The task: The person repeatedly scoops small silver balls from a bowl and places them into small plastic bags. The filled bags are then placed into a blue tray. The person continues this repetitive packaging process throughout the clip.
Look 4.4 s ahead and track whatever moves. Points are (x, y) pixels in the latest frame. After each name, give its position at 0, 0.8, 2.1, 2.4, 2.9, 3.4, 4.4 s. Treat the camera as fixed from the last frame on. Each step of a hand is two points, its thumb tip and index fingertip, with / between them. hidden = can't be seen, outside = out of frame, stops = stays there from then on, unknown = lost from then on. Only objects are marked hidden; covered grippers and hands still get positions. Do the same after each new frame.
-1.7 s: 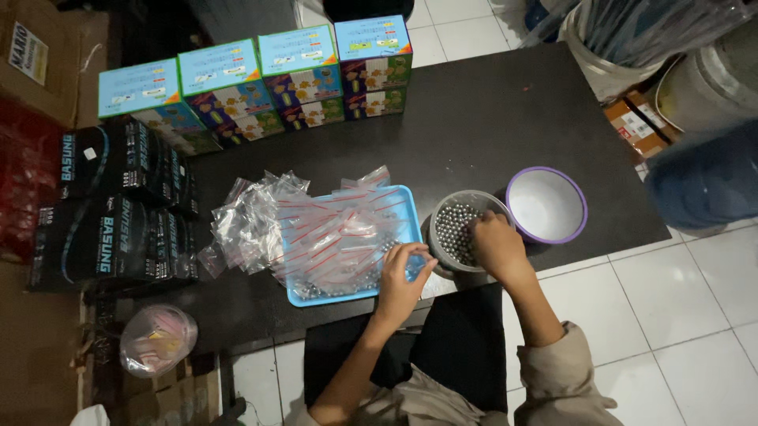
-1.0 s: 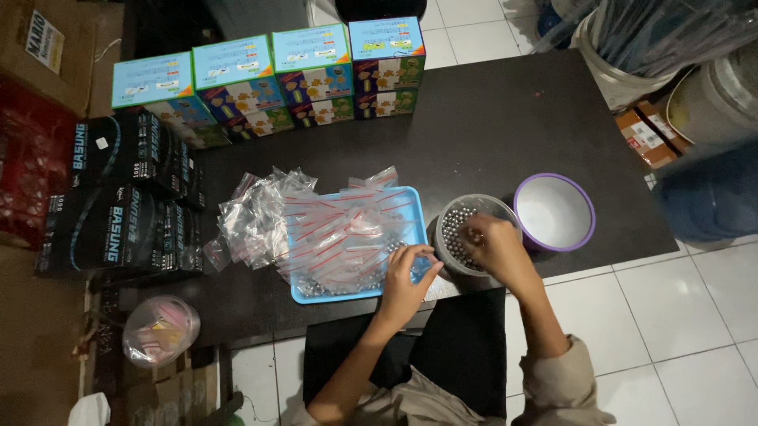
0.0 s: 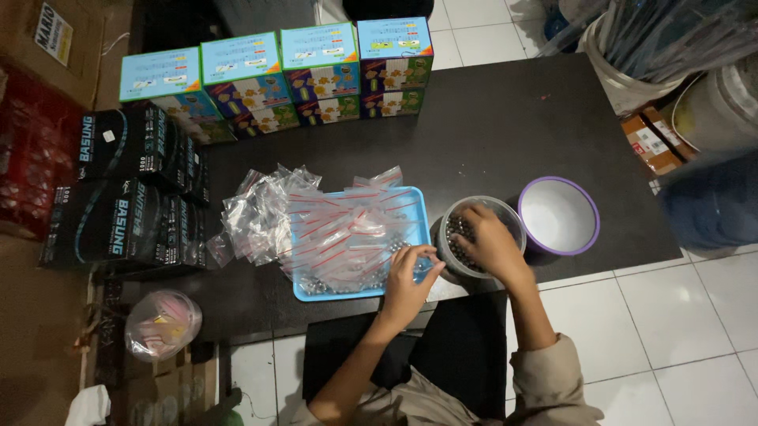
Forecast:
right hand: (454, 239)/(454, 218) (463, 230)/(462, 229) (455, 257)/(460, 238) (437, 273)/(432, 253) (468, 243)/(470, 230) (474, 258)/(472, 247) (463, 249)/(454, 238)

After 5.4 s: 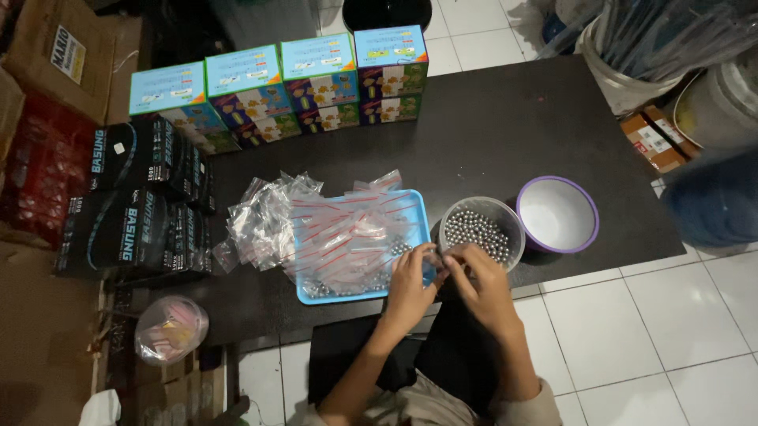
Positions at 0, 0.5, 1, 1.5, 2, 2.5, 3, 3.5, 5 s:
small clear zip bag: (434, 265) (420, 279) (417, 278) (416, 282) (409, 265) (387, 249) (357, 261) (357, 261) hidden
small clear zip bag: (226, 256) (226, 256) (226, 256) (226, 256) (226, 256) (226, 256) (226, 256) (234, 266) (408, 271)
left hand: (442, 276)/(434, 247) (414, 278)/(416, 257) (413, 278)/(411, 260) (411, 278)/(409, 267) (396, 263)/(396, 247) (380, 256)/(380, 242) (258, 271)/(254, 261) (232, 274)/(232, 263) (393, 271)/(402, 261)
right hand: (445, 260)/(443, 257) (424, 280)/(430, 257) (426, 276)/(426, 264) (429, 279)/(428, 280) (427, 261)/(424, 266) (406, 246)/(406, 240) (396, 265)/(401, 247) (386, 268)/(388, 255) (414, 279)/(408, 278)

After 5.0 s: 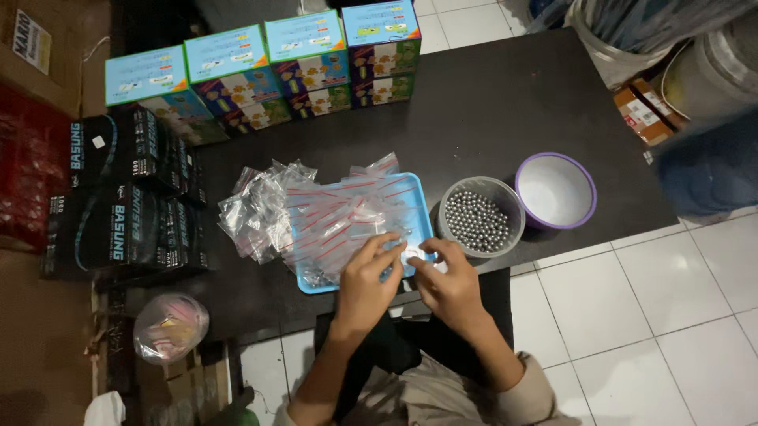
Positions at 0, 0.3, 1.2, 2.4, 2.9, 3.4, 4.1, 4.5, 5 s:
small clear zip bag: (410, 256) (411, 257) (421, 252) (393, 264) (398, 262) (396, 261) (382, 257) (389, 274) (422, 279)
clear zip bag of silver balls: hidden hidden hidden (360, 265) (374, 254) (375, 257) hidden hidden hidden
left hand: (398, 256)/(408, 245) (414, 250)/(418, 248) (444, 273)/(440, 251) (371, 279)/(350, 266) (366, 255)/(371, 249) (362, 260)/(373, 251) (395, 265)/(373, 256) (416, 281)/(400, 275) (437, 286)/(440, 272)
right hand: (419, 263)/(414, 262) (419, 277)/(418, 278) (435, 273)/(418, 264) (397, 266)/(400, 267) (403, 263)/(404, 266) (401, 254)/(393, 249) (405, 255)/(397, 249) (427, 286)/(407, 287) (459, 291)/(430, 287)

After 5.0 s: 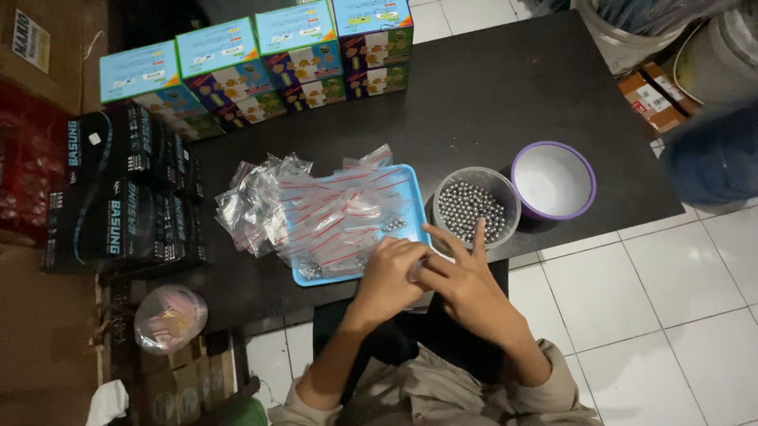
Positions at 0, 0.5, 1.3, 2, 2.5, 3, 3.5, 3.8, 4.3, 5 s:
small clear zip bag: (415, 270) (432, 250) (419, 243) stops
left hand: (426, 277)/(429, 263) (454, 244)/(442, 248) (440, 232)/(429, 240) (439, 235)/(429, 239) stops
right hand: (446, 282)/(416, 278) (485, 214)/(463, 201) (451, 213)/(456, 206) (451, 225)/(453, 217) (477, 225)/(477, 209) (479, 224)/(479, 217) (481, 221)/(483, 216) (483, 213)/(487, 212) (483, 211)/(482, 208) (430, 231)/(436, 227)

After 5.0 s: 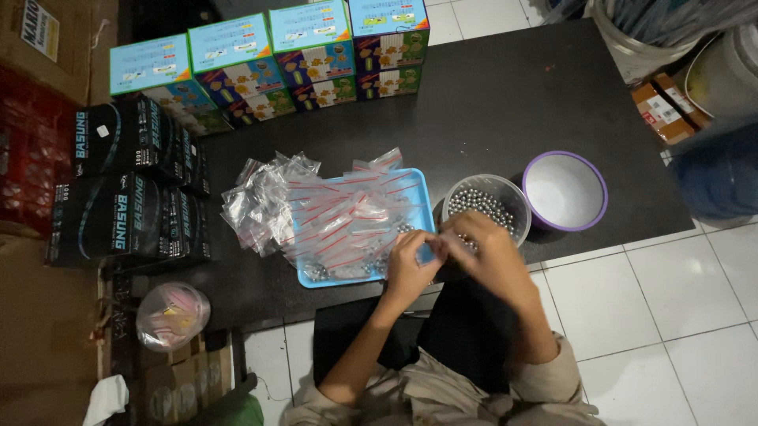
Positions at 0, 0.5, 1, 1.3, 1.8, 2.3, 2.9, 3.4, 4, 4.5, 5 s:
small clear zip bag: (426, 252) (427, 251) (427, 252) (428, 253) (427, 252) (426, 253) (410, 246) (411, 246) (405, 244) (402, 243) (428, 249)
left hand: (445, 246)/(438, 249) (449, 244)/(440, 250) (449, 245)/(438, 251) (444, 246)/(436, 248) (448, 245)/(439, 251) (450, 244)/(438, 251) (414, 224)/(414, 227) (403, 222)/(408, 227) (389, 215)/(401, 218) (384, 216)/(391, 216) (461, 248)/(443, 243)
right hand: (442, 241)/(448, 237) (485, 243)/(483, 227) (475, 231)/(467, 216) (438, 253)/(431, 240) (473, 224)/(477, 214) (481, 239)/(480, 232) (477, 240)/(479, 231) (480, 232)/(476, 225) (485, 234)/(487, 233) (478, 238)/(481, 228) (474, 223)/(479, 215)

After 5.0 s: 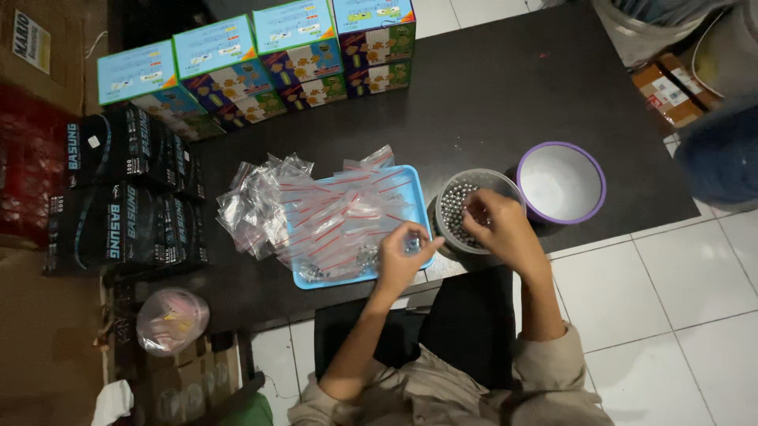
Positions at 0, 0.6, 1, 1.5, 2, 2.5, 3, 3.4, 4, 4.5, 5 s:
small clear zip bag: (416, 245) (415, 247) (418, 248) (414, 254) (417, 253) (417, 252) (420, 255) (416, 233) (399, 231) (383, 233) (378, 238)
left hand: (449, 243)/(431, 239) (434, 243)/(431, 236) (422, 251)/(423, 226) (415, 260)/(411, 225) (417, 257)/(410, 226) (408, 257)/(406, 226) (404, 254)/(404, 223) (391, 244)/(399, 217) (372, 243)/(380, 231) (366, 240)/(373, 237) (375, 250)/(372, 231)
right hand: (461, 217)/(465, 209) (420, 243)/(422, 236) (434, 251)/(429, 241) (427, 266)/(419, 257) (428, 265)/(418, 243) (431, 265)/(426, 250) (431, 261)/(430, 250) (437, 234)/(438, 224) (421, 233)/(416, 223) (402, 231)/(391, 226) (403, 237)/(395, 224)

